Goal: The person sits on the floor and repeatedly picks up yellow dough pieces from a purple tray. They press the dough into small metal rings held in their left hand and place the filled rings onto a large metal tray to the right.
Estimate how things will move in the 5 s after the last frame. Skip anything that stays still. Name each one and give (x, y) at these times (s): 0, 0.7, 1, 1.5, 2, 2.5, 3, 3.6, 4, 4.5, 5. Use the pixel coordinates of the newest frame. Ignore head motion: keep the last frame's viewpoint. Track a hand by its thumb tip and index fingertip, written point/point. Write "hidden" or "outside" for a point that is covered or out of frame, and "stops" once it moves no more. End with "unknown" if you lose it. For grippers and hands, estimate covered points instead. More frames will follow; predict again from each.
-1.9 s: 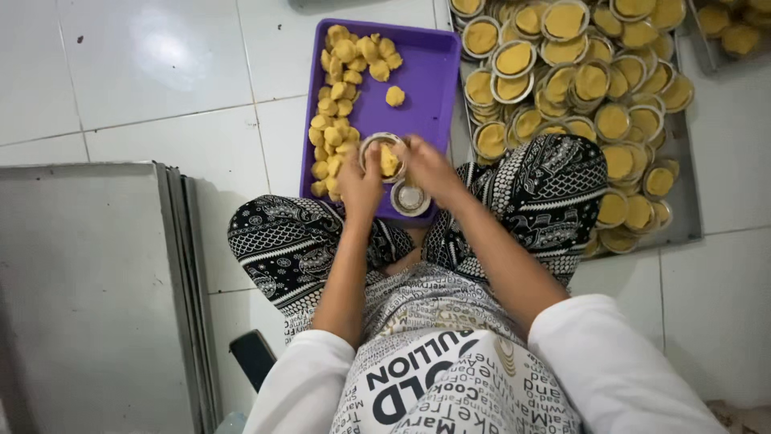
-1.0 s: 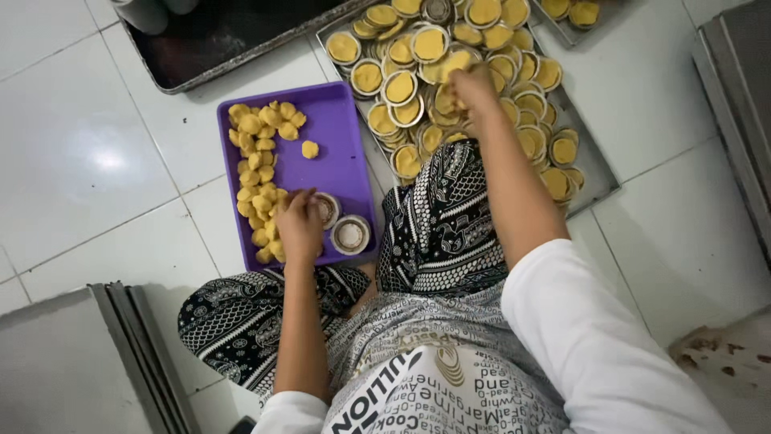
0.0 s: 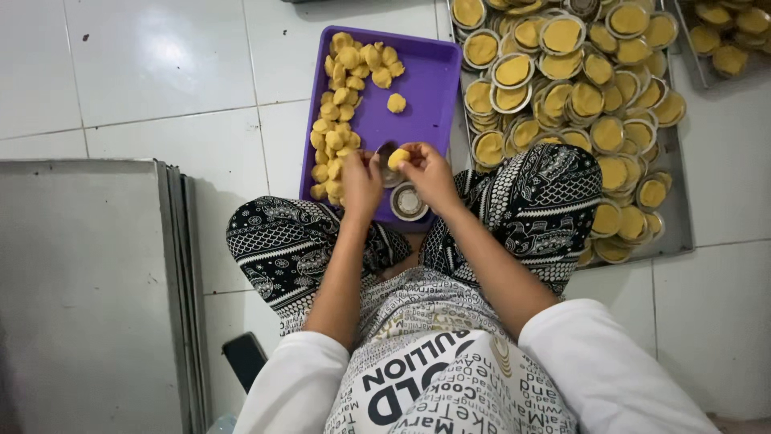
small round metal mold: (385, 163) (411, 166) (521, 72) (585, 48) hidden hidden hidden hidden hidden hidden hidden
small round metal mold: hidden hidden (385, 169) (385, 169) (385, 169) (385, 169) (385, 169) (385, 169) (385, 169) (356, 132) (365, 138)
yellow dough piece: (399, 158) (413, 167) (522, 72) (588, 47) hidden hidden hidden hidden hidden hidden hidden
yellow dough piece: hidden hidden hidden hidden hidden hidden hidden hidden hidden (357, 98) (358, 132)
left hand: (375, 157)/(372, 160) (405, 161)/(403, 144) (403, 156)/(416, 151) (400, 154)/(410, 152) (406, 151)/(413, 152) (405, 153)/(416, 149) (377, 150)/(383, 142) (369, 161)/(369, 151) (374, 160)/(364, 160) (339, 132)/(341, 140) (370, 143)/(363, 137)
right hand: (398, 164)/(402, 147) (425, 155)/(418, 163) (527, 72)/(528, 82) (538, 108)/(541, 64) (565, 112)/(595, 71) (582, 157)/(602, 129) (555, 79)/(565, 65) (382, 120)/(388, 103) (369, 84)/(396, 70) (376, 114)/(374, 90) (380, 124)/(390, 124)

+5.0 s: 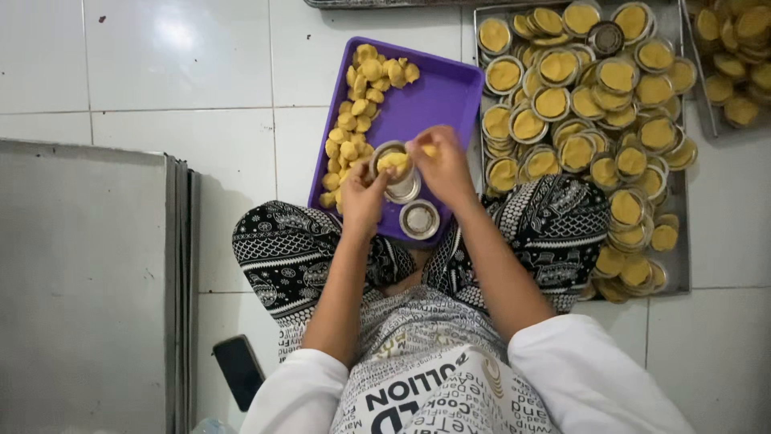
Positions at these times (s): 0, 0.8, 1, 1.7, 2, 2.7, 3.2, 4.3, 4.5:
small round metal mold: (392, 163) (417, 165) (448, 137) (580, 85) (580, 85) (580, 85) hidden hidden hidden
small round metal mold: (404, 187) (404, 187) (404, 187) (402, 182) (392, 165) (414, 172) (518, 66) hidden hidden
yellow dough piece: (393, 164) (424, 166) (453, 137) (580, 85) (580, 85) (580, 85) hidden hidden hidden
yellow dough piece: hidden hidden hidden (438, 145) (399, 162) (415, 175) (516, 67) hidden hidden
left hand: (396, 168)/(387, 160) (408, 160)/(396, 135) (394, 139)/(410, 140) (392, 171)/(383, 172) (394, 167)/(381, 165) (407, 164)/(402, 151) (406, 165)/(407, 151) (396, 165)/(394, 160) (401, 169)/(390, 157)
right hand: (407, 150)/(416, 149) (426, 145)/(415, 174) (445, 119)/(445, 138) (433, 141)/(441, 140) (399, 174)/(411, 148) (419, 159)/(413, 167) (527, 77)/(525, 80) (398, 169)/(400, 168) (412, 170)/(403, 175)

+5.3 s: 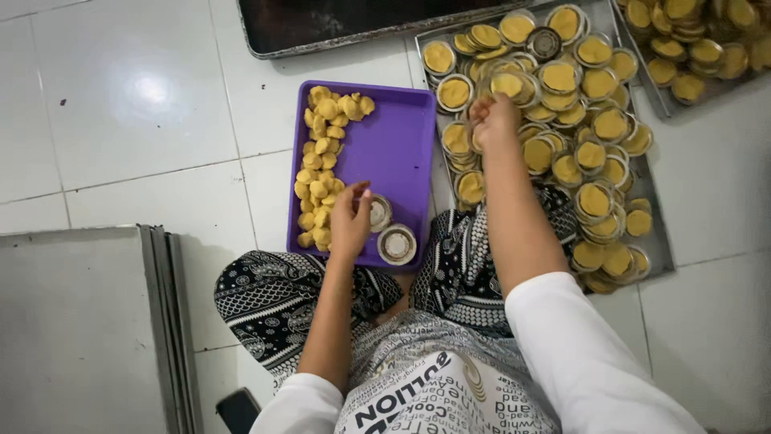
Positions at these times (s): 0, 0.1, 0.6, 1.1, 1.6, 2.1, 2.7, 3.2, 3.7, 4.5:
small round metal mold: (375, 212) (375, 212) (375, 212) (374, 208) (355, 197) (370, 211) (411, 188) (526, 101) stops
yellow dough piece: hidden hidden hidden (373, 131) (352, 205) (369, 213) (411, 190) (526, 101) stops
yellow dough piece: hidden hidden hidden hidden hidden hidden hidden (468, 141) (380, 197) (370, 222)
yellow dough piece: hidden hidden hidden hidden hidden hidden hidden hidden (397, 194) (401, 237)
left hand: (367, 190)/(369, 182) (368, 192)/(370, 184) (364, 205)/(366, 194) (361, 198)/(355, 199) (346, 191)/(337, 187) (378, 204)/(346, 197) (381, 186)/(385, 171) (365, 200)/(361, 196) (360, 199)/(353, 201) (363, 202)/(369, 193)
right hand: (486, 94)/(481, 101) (460, 94)/(456, 98) (348, 117)/(346, 100) (371, 133)/(382, 122) (369, 210)/(355, 182) (377, 200)/(374, 217) (415, 177)/(409, 184) (462, 130)/(473, 131) (378, 201)/(390, 187) (379, 199)/(376, 222)

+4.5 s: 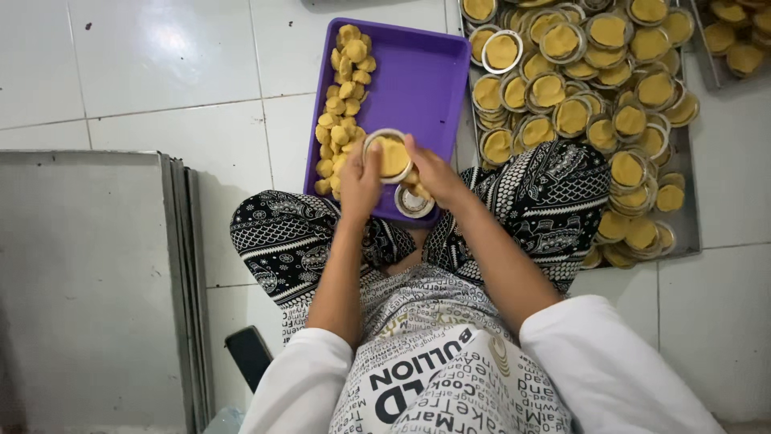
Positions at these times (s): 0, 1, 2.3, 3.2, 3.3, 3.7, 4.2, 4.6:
small round metal mold: (388, 156) (542, 45) (553, 53) (553, 53) (553, 53) (553, 53) (553, 53) hidden
small round metal mold: hidden (394, 164) (390, 146) (399, 148) (401, 149) (399, 152) (410, 146) (557, 45)
yellow dough piece: (389, 157) (544, 44) (553, 53) (553, 53) (553, 53) (553, 53) (553, 53) hidden
yellow dough piece: (417, 184) (517, 88) (390, 147) (399, 148) (401, 149) (400, 152) (410, 148) (558, 44)
left hand: (381, 147)/(388, 140) (386, 145)/(387, 132) (381, 141)/(380, 129) (382, 145)/(378, 129) (384, 143)/(379, 134) (384, 143)/(378, 141) (394, 156)/(385, 144) (386, 140)/(373, 133)
right hand: (398, 144)/(393, 168) (533, 53)/(525, 68) (392, 148)/(394, 158) (415, 135)/(399, 146) (407, 138)/(399, 147) (405, 143)/(407, 150) (404, 142)/(410, 128) (528, 75)/(533, 72)

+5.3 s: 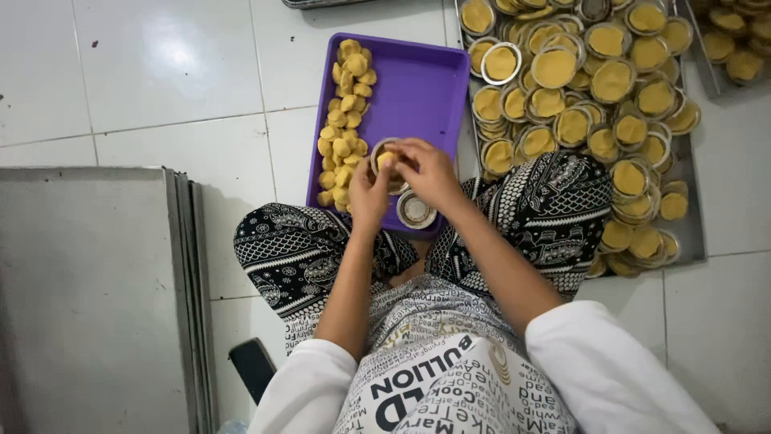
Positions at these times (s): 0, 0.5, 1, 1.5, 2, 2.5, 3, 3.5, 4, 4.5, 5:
small round metal mold: (389, 162) (392, 164) (401, 169) (402, 170) (421, 156) (570, 81) stops
small round metal mold: hidden hidden hidden hidden hidden (390, 170) (390, 170) (390, 170) (386, 167) (352, 162) (384, 168)
yellow dough piece: (387, 160) (390, 164) (400, 168) (402, 170) (421, 156) (570, 81) stops
yellow dough piece: hidden hidden hidden hidden hidden hidden hidden (372, 113) (398, 150) (357, 167) (384, 170)
yellow dough piece: hidden hidden hidden hidden hidden hidden hidden hidden (416, 156) (408, 154) (398, 201)
left hand: (391, 157)/(390, 155) (389, 162)/(386, 154) (406, 170)/(390, 159) (398, 171)/(386, 154) (394, 160)/(392, 139) (336, 163)/(334, 156) (314, 171)/(312, 163) (392, 168)/(394, 157) (376, 160)/(371, 166) (360, 150)/(353, 152) (379, 157)/(376, 144)
right hand: (396, 166)/(390, 150) (403, 175)/(405, 156) (410, 163)/(406, 169) (417, 156)/(404, 169) (436, 136)/(432, 154) (405, 88)/(405, 94) (328, 152)/(348, 130) (393, 111)/(393, 104) (405, 163)/(414, 142) (404, 154)/(404, 129) (400, 148)/(391, 163)

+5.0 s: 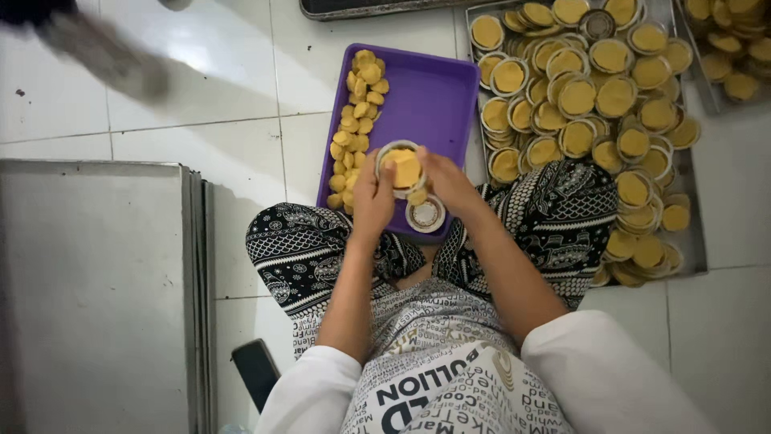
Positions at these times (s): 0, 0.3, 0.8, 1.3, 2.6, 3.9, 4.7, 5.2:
small round metal mold: (401, 168) (407, 167) (577, 91) (579, 90) hidden hidden hidden hidden
small round metal mold: (404, 180) (404, 180) (404, 180) (409, 145) (551, 83) (572, 94) stops
small round metal mold: hidden hidden hidden (406, 178) (406, 178) (406, 154) (414, 163) (427, 158)
yellow dough piece: (402, 168) (407, 167) (580, 91) (579, 90) hidden hidden hidden hidden
yellow dough piece: (417, 195) (424, 198) (556, 94) (415, 138) (553, 79) (572, 94) stops
yellow dough piece: hidden hidden hidden (428, 146) (518, 117) (405, 156) (416, 164) (424, 159)
left hand: (393, 159)/(390, 148) (404, 164)/(392, 146) (395, 168)/(400, 158) (395, 148)/(392, 147) (399, 172)/(399, 162) (401, 147)/(394, 136) (410, 148)/(406, 135) (400, 149)/(401, 142)
right hand: (414, 152)/(403, 167) (415, 154)/(405, 171) (573, 85)/(561, 91) (415, 156)/(423, 138) (541, 94)/(533, 107) (421, 142)/(409, 159) (429, 142)/(416, 165) (428, 141)/(422, 150)

